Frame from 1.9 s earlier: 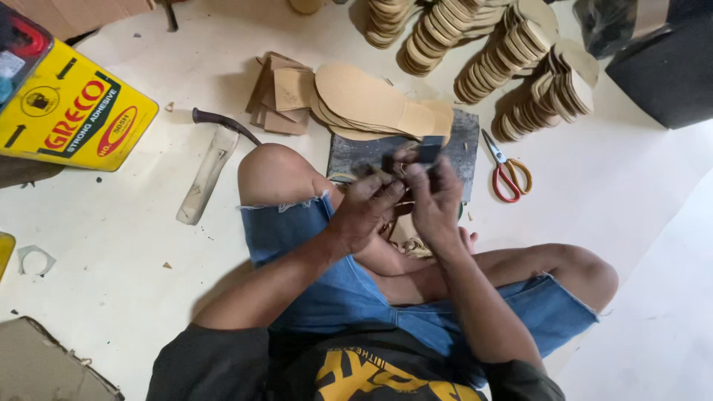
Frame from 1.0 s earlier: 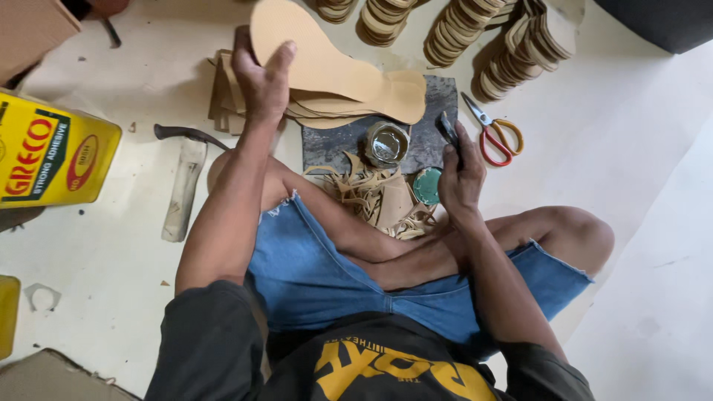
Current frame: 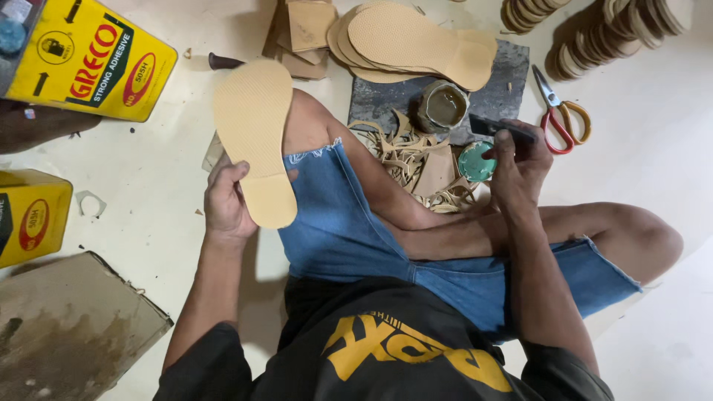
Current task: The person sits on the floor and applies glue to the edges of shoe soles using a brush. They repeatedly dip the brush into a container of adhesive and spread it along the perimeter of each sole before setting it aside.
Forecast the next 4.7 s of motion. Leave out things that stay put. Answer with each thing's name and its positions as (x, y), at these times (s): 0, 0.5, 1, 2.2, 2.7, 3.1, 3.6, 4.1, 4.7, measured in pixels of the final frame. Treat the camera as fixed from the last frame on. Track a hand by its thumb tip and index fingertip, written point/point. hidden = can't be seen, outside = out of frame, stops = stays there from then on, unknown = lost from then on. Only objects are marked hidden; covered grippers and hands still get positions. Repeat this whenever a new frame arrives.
black flat glue spreader: (501, 129) (465, 101) (456, 104) (480, 156) (458, 179) (459, 190) (474, 191) (458, 217) (472, 191)
tan textured shoe sole: (258, 139) (274, 106) (280, 103) (342, 88) (336, 99) (333, 101) (338, 107) (329, 105) (335, 107)
left hand: (247, 166)/(246, 137) (276, 167)/(305, 117) (294, 168)/(295, 101) (361, 143)/(360, 91) (374, 166)/(360, 104) (369, 180)/(358, 119) (368, 186)/(361, 127) (363, 184)/(359, 129) (367, 187)/(364, 134)
right hand: (502, 127)/(508, 120) (455, 104)/(461, 96) (446, 104)/(453, 98) (490, 152)/(478, 144) (455, 174)/(460, 171) (452, 193)/(450, 189) (465, 186)/(469, 178) (460, 200)/(460, 200) (468, 189)/(470, 194)

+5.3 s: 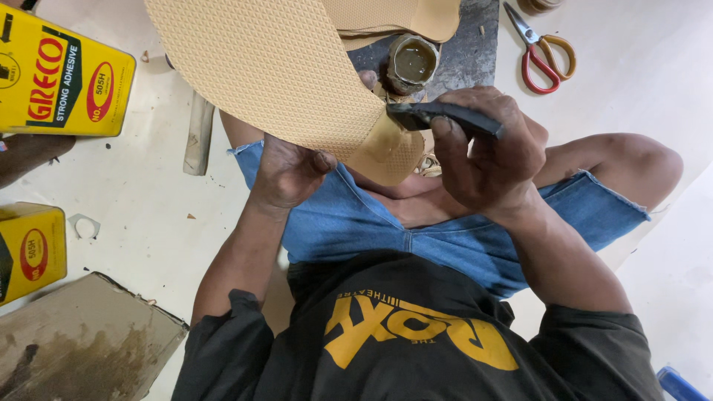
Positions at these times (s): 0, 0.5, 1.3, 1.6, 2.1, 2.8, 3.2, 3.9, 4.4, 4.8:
black flat glue spreader: (443, 115) (442, 117) (430, 128) (439, 116) (417, 140) (402, 157) (426, 144) (449, 118) (431, 135) (392, 177)
tan textured shoe sole: (282, 76) (286, 77) (288, 76) (288, 78) (289, 79) (294, 77) (290, 73) (292, 78) stops
left hand: (339, 156)/(327, 104) (340, 156)/(331, 106) (342, 155)/(334, 107) (343, 156)/(337, 110) (361, 139)/(349, 74) (353, 130)/(326, 53) (343, 130)/(324, 55) (337, 156)/(329, 96) (338, 159)/(328, 108) (359, 136)/(344, 68)
right hand: (437, 113)/(449, 111) (432, 116)/(441, 114) (419, 126)/(422, 122) (432, 113)/(443, 104) (413, 139)/(411, 136) (396, 153)/(390, 142) (409, 172)/(404, 151) (450, 118)/(453, 109) (425, 134)/(429, 127) (394, 165)/(391, 160)

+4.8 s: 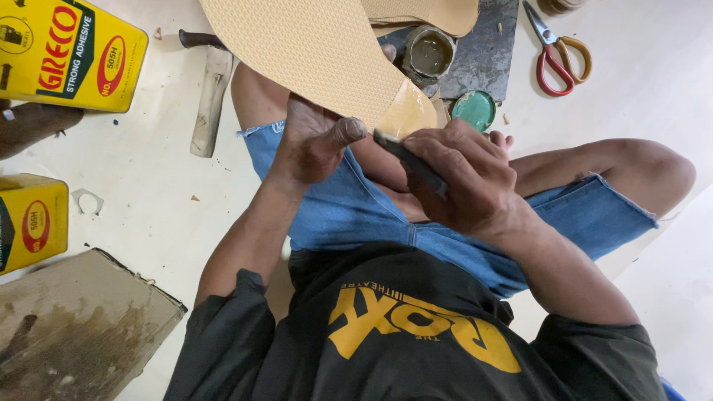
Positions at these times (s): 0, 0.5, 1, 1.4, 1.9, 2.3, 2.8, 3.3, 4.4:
black flat glue spreader: (410, 160) (427, 155) (472, 102) (440, 127) (420, 149) (447, 154) (433, 164) (442, 120) (457, 142)
tan textured shoe sole: (317, 56) (315, 54) (328, 65) (345, 61) (371, 57) (367, 51) (374, 49) (367, 41) (339, 3)
left hand: (378, 118)/(367, 46) (366, 109)/(355, 41) (344, 129)/(347, 68) (355, 122)/(365, 57) (365, 104)/(385, 46) (351, 81)/(381, 40) (345, 64)/(391, 41) (328, 58)/(394, 49) (331, 28)/outside
right hand: (413, 148)/(410, 143) (414, 157)/(408, 153) (470, 101)/(476, 91) (445, 126)/(448, 118) (439, 135)/(425, 144) (444, 138)/(442, 136) (419, 167)/(413, 160) (446, 122)/(437, 107) (455, 123)/(484, 127)

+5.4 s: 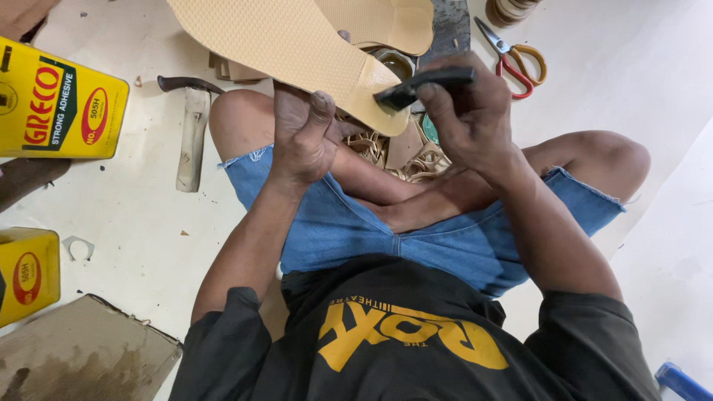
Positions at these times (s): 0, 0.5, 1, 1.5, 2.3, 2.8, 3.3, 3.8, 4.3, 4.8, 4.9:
black flat glue spreader: (423, 86) (410, 123) (451, 91) (415, 100) (398, 76) (415, 103) (408, 100) (397, 165) (379, 149) (393, 167) (389, 142)
tan textured shoe sole: (287, 47) (293, 48) (288, 52) (230, 59) (222, 100) (253, 86) (286, 80) (283, 80) (270, 69) (272, 69) (280, 69)
left hand: (322, 93)/(308, 43) (322, 92)/(310, 49) (302, 94)/(285, 63) (309, 88)/(269, 51) (260, 115)/(217, 101) (283, 124)/(266, 93) (323, 128)/(307, 80) (317, 121)/(300, 82) (285, 107)/(271, 66) (277, 107)/(275, 67) (294, 117)/(290, 69)
right hand: (427, 80)/(428, 71) (413, 116)/(408, 108) (463, 97)/(464, 89) (415, 96)/(409, 96) (397, 77)/(393, 67) (410, 99)/(409, 93) (414, 97)/(414, 92) (399, 168)/(376, 158) (403, 154)/(384, 143) (377, 173)/(372, 170) (383, 142)/(378, 138)

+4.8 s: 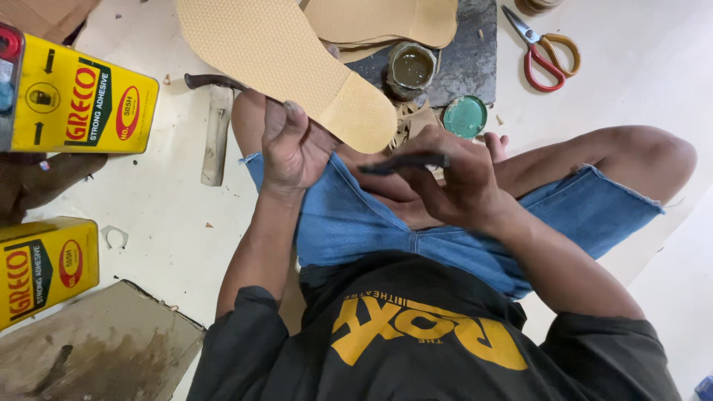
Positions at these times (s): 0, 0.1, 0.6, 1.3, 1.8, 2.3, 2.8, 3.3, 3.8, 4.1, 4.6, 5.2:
black flat glue spreader: (403, 163) (400, 137) (449, 95) (397, 154) (535, 80) (499, 74) (494, 79) (497, 83) (495, 93) (509, 99) (491, 90) (491, 82)
tan textured shoe sole: (287, 65) (295, 64) (324, 86) (285, 53) (199, 48) outside outside outside outside outside hidden hidden
stack of brown cardboard pieces: (259, 27) (259, 27) (259, 27) (259, 27) (259, 27) (259, 27) (259, 27) (249, 26) (229, 49) (176, 107) (219, 164) (219, 164)
left hand: (290, 102)/(289, 62) (306, 112)/(303, 64) (312, 137)/(334, 81) (287, 88)/(291, 54) (187, 53)/(172, 42) outside outside (268, 13)/(221, 15) (250, 68)/(217, 31) (188, 96)/(167, 93) (226, 121)/(179, 96) (355, 36)/(307, 1)
right hand: (387, 169)/(382, 165) (394, 137)/(389, 133) (448, 90)/(454, 103) (408, 145)/(396, 147) (535, 79)/(538, 71) (502, 74)/(502, 70) (498, 78)/(499, 73) (498, 82)/(499, 77) (498, 92)/(497, 87) (508, 98)/(511, 91) (493, 88)/(496, 82) (492, 81)/(491, 75)

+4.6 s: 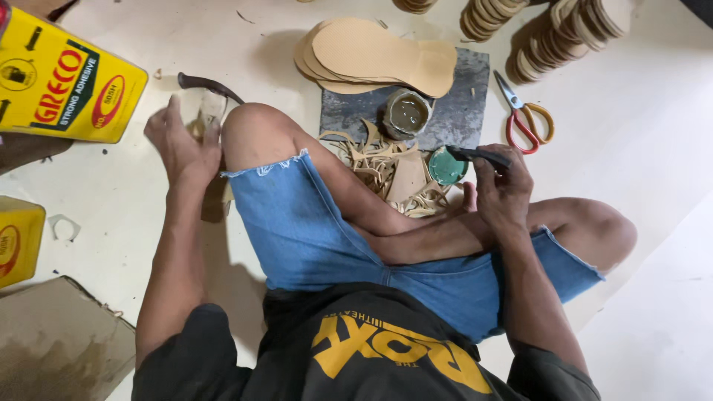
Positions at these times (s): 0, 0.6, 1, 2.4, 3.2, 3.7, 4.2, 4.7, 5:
black flat glue spreader: (479, 157) (480, 150) (418, 108) (460, 159) (421, 216) (448, 193) (448, 202) (456, 191) (447, 196)
tan textured shoe sole: (384, 56) (386, 56) (248, 58) (281, 87) (290, 114) (295, 123) (297, 121) (301, 126) (303, 124)
left hand: (219, 133)/(175, 101) (360, 75)/(320, 35) (245, 48)/(241, 48) (336, 153)/(345, 93) (332, 191)/(328, 152) (332, 199)/(329, 163) (341, 200)/(338, 165) (349, 202)/(346, 169) (354, 201)/(350, 168)
right hand: (482, 156)/(485, 151) (482, 150)/(481, 144) (413, 111)/(413, 107) (460, 160)/(445, 146) (418, 206)/(413, 197) (449, 188)/(453, 183) (443, 198)/(449, 194) (454, 194)/(473, 197) (445, 196)/(462, 194)

